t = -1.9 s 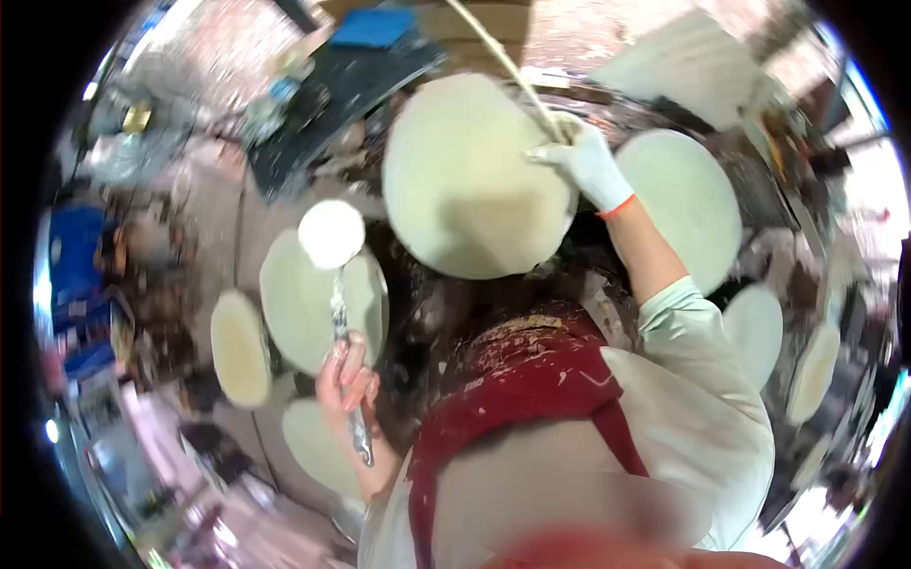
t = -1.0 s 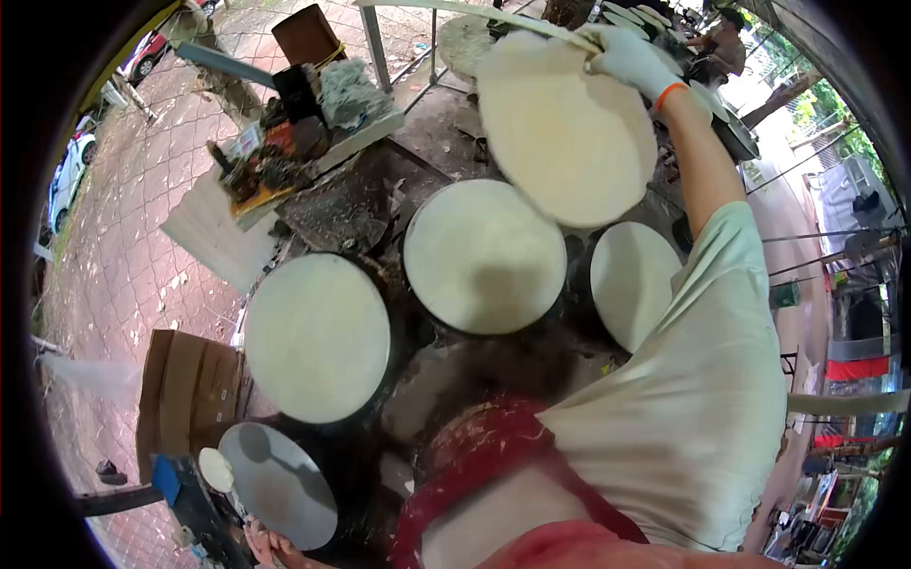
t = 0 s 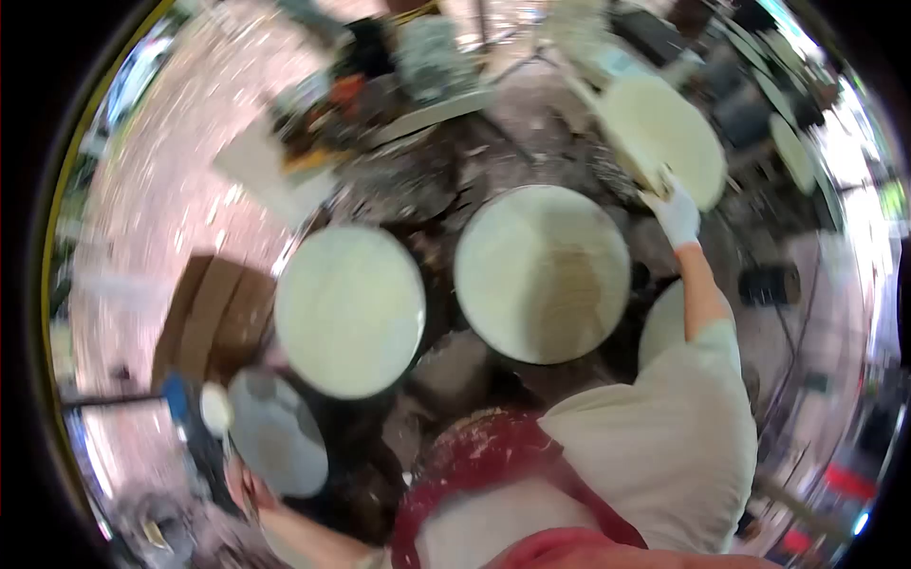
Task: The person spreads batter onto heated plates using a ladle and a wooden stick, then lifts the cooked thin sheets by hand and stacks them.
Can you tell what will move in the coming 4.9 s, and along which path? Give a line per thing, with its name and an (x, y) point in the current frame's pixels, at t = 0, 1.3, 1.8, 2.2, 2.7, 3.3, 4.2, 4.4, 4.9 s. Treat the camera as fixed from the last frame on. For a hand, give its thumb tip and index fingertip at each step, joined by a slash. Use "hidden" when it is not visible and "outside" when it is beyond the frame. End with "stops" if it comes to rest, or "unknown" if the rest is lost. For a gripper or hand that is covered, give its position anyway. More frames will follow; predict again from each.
metal ladle: (229, 448) (256, 515) (271, 541) (300, 545) (311, 547) (284, 511) outside outside outside
long flat wooden stick: (626, 149) (271, 437) (267, 450) (264, 449) (263, 443) (256, 434) (304, 492) (314, 472) (311, 458)
left hand: (233, 470)/(231, 460) (275, 526)/(279, 526) (288, 545)/(290, 543) (310, 544)/(314, 545) (319, 544)/(324, 546) (301, 519)/(301, 524) outside outside outside
right hand: (642, 197)/(662, 170) (285, 451)/(287, 442) (278, 452)/(284, 448) (274, 439)/(280, 436) (263, 425)/(266, 421) (264, 419)/(266, 411) (317, 503)/(327, 495) (323, 486)/(334, 483) (318, 465)/(330, 457)

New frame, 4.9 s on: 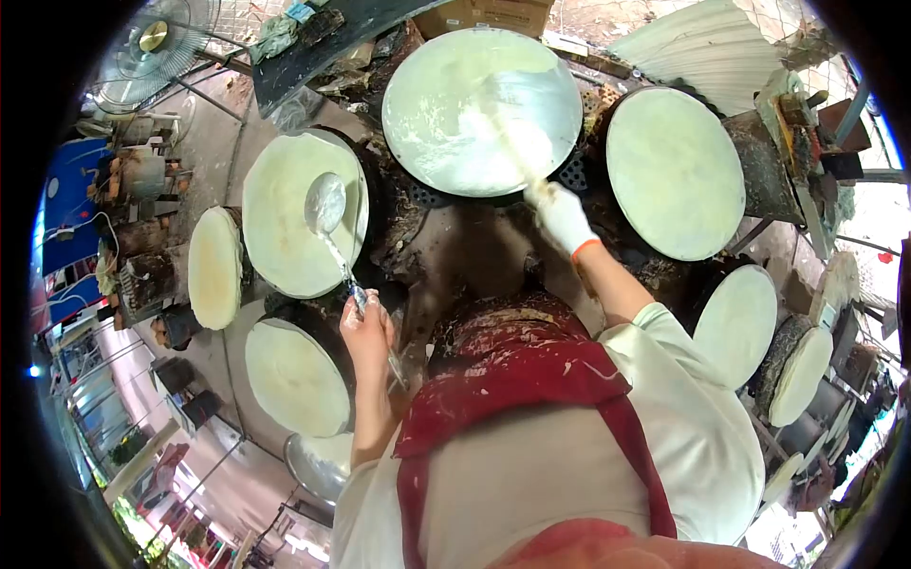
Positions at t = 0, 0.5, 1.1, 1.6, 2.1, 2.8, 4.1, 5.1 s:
metal ladle: (346, 273) (376, 257) (365, 290) (361, 251) (409, 240) (469, 159) (292, 453) (391, 522)
long flat wooden stick: (532, 178) (529, 169) (510, 70) (584, 150) (560, 141) (534, 199) (360, 283) (251, 424)
thin round browned cooked sheet: (302, 215) (302, 215) (302, 215) (302, 215) (302, 215) (302, 215) (302, 215) (208, 365)
left hand: (372, 294)/(377, 295) (406, 282)/(411, 285) (395, 312)/(401, 312) (389, 277)/(398, 279) (431, 255)/(437, 262) (479, 164)/(479, 168) (303, 461)/(303, 453) (401, 527)/(397, 523)
right hand: (535, 193)/(544, 203) (566, 194)/(568, 181) (550, 102)/(559, 75) (587, 189)/(585, 179) (590, 173)/(587, 165) (552, 234)/(551, 222) (377, 246)/(349, 246) (236, 406)/(230, 403)

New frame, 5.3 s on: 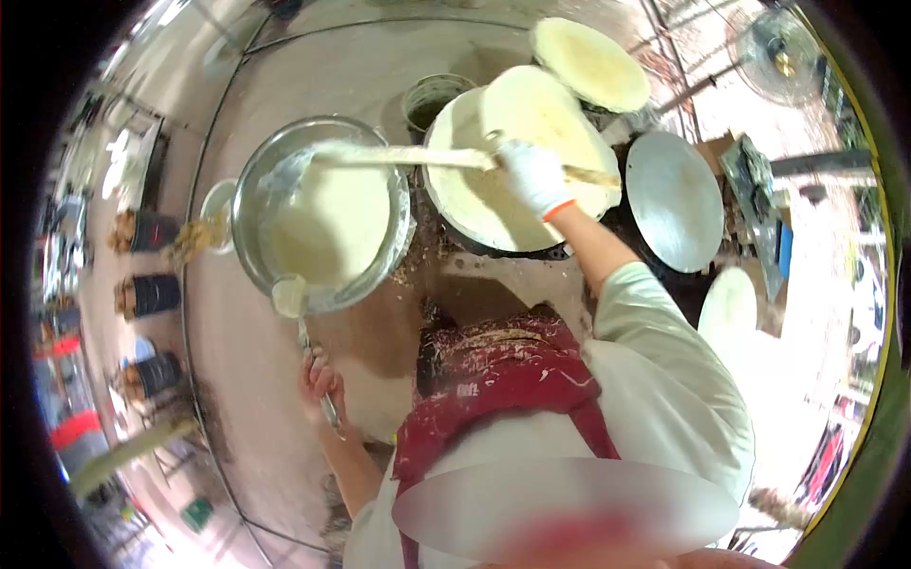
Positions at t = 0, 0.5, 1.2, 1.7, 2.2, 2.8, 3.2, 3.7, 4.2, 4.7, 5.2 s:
metal ladle: (305, 339) (307, 289) (313, 237) (304, 228) (321, 230) (303, 249) (348, 211) (339, 306) (213, 346) (163, 226) (381, 85)
long flat wooden stick: (467, 159) (432, 170) (566, 95) (628, 11) (560, 39) (522, 78) (449, 253) (402, 358) (381, 382) (446, 318) (553, 255)
thin round browned cooked sheet: (544, 131) (520, 155) (510, 167) (566, 98) (599, 42) (595, 67) stops
left hand: (303, 357)/(313, 351) (300, 306)/(303, 309) (299, 262)/(306, 257) (296, 244)/(305, 240) (310, 247)/(321, 243) (306, 265)/(313, 271) (330, 228)/(330, 229) (337, 306)/(340, 321) (205, 347)/(214, 362) (167, 215)/(169, 218) (385, 76)/(399, 89)
right hand: (503, 160)/(508, 147) (460, 188)/(469, 168) (575, 140)/(579, 130) (623, 27)/(617, 20) (593, 44)/(587, 37) (528, 103)/(537, 92) (450, 302)/(464, 286) (419, 397)/(421, 388) (416, 440)/(420, 420) (437, 382)/(460, 362) (545, 312)/(560, 293)

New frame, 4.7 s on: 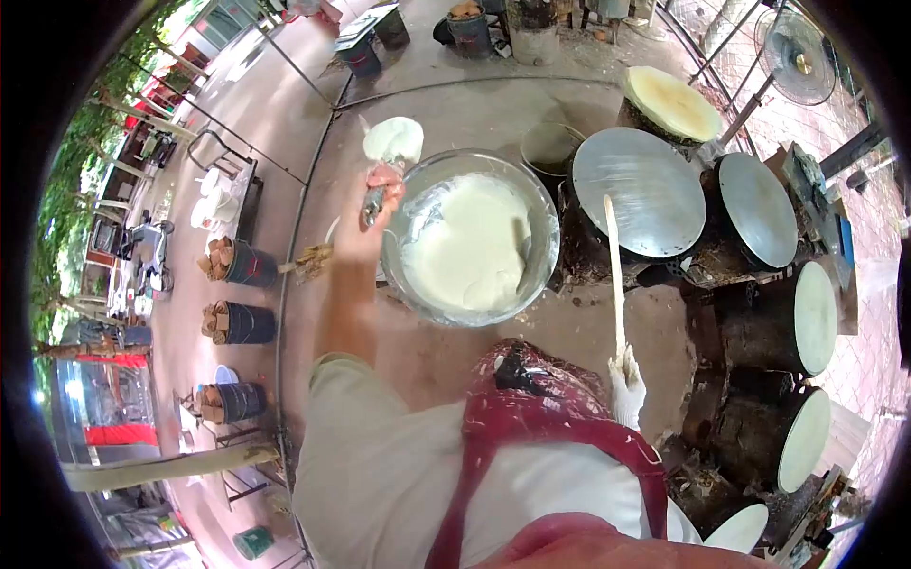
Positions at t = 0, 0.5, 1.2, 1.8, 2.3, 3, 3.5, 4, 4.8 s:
metal ladle: (382, 178) (583, 105) (626, 134) (553, 171) (570, 210) (590, 247) (569, 239) (597, 239) (524, 276)
long flat wooden stick: (618, 306) (687, 253) (688, 209) (700, 195) (675, 186) (674, 156) (656, 178) (659, 192) (637, 237)
left hand: (388, 169)/(393, 171) (584, 99)/(594, 110) (640, 165)/(634, 162) (569, 195)/(572, 199) (586, 225)/(590, 233) (609, 260)/(615, 269) (583, 248)/(585, 257) (608, 258)/(597, 259) (538, 291)/(540, 296)
right hand: (613, 364)/(628, 349) (689, 299)/(696, 286) (693, 224)/(688, 230) (704, 218)/(704, 214) (700, 207)/(692, 202) (701, 178)/(690, 174) (693, 186)/(680, 184) (694, 196)/(683, 197) (637, 255)/(639, 267)

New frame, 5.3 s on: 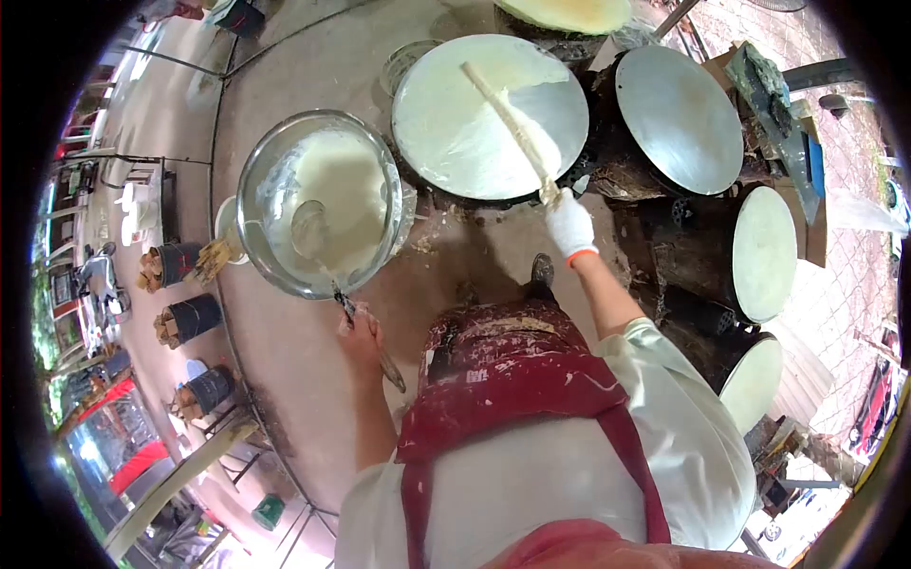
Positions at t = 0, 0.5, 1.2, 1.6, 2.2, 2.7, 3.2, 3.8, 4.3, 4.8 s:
metal ladle: (340, 296) (401, 291) (429, 269) (477, 168) (486, 126) (469, 103) (713, 74) (695, 40) (607, 81) (609, 104)
long flat wooden stick: (534, 159) (567, 123) (530, 107) (607, 134) (547, 178) (563, 160) (733, 171) (722, 156) (719, 133) (742, 131)
left hand: (361, 305)/(368, 308) (422, 301)/(428, 305) (452, 286)/(454, 294) (492, 173)/(493, 186) (497, 133)/(496, 141) (456, 99)/(460, 110) (716, 80)/(715, 94) (706, 67)/(698, 61) (615, 105)/(616, 114) (621, 129)/(623, 136)
right hand: (543, 197)/(556, 205) (587, 155)/(595, 163) (571, 146)/(574, 125) (616, 169)/(609, 163) (557, 204)/(552, 198) (559, 196)/(556, 192) (727, 210)/(726, 200) (722, 171)/(716, 175) (727, 163)/(724, 163) (748, 163)/(741, 158)

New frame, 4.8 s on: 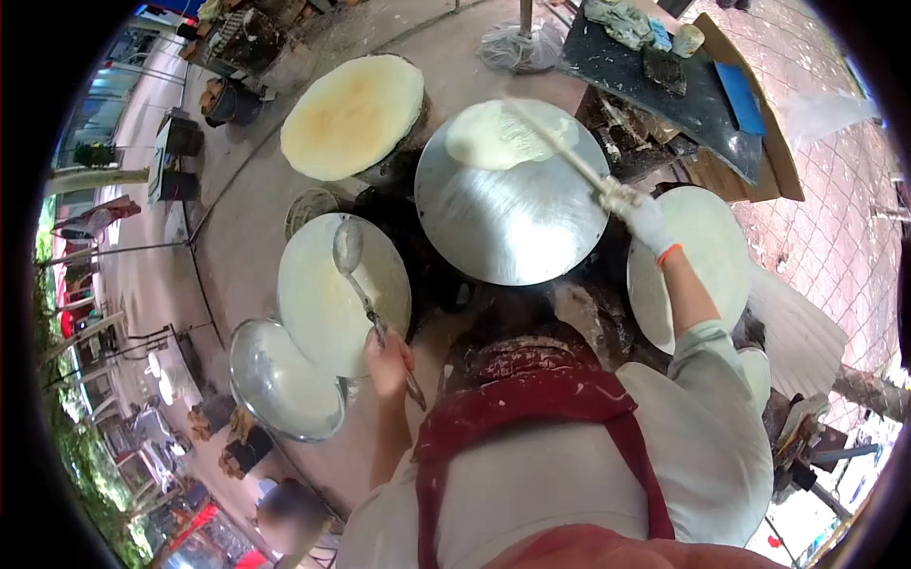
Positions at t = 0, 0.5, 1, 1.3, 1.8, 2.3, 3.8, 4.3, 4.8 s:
metal ladle: (370, 310) (390, 323) (388, 278) (416, 238) (470, 324) (333, 350) (429, 360) (439, 353) (465, 324)
long flat wooden stick: (584, 168) (549, 172) (535, 192) (548, 163) (582, 260) (468, 267) (586, 183) (614, 243) (609, 244)
left hand: (391, 326)/(396, 329) (409, 334)/(413, 341) (401, 293)/(400, 297) (423, 266)/(413, 268) (465, 353)/(456, 348) (350, 374)/(353, 377) (450, 378)/(452, 381) (459, 369)/(463, 373) (481, 331)/(484, 337)
right hand: (602, 211)/(596, 203) (587, 186)/(575, 177) (583, 202)/(570, 196) (591, 186)/(577, 177) (597, 285)/(585, 274) (461, 289)/(475, 293) (609, 210)/(624, 191) (610, 271)/(608, 259) (629, 269)/(619, 261)

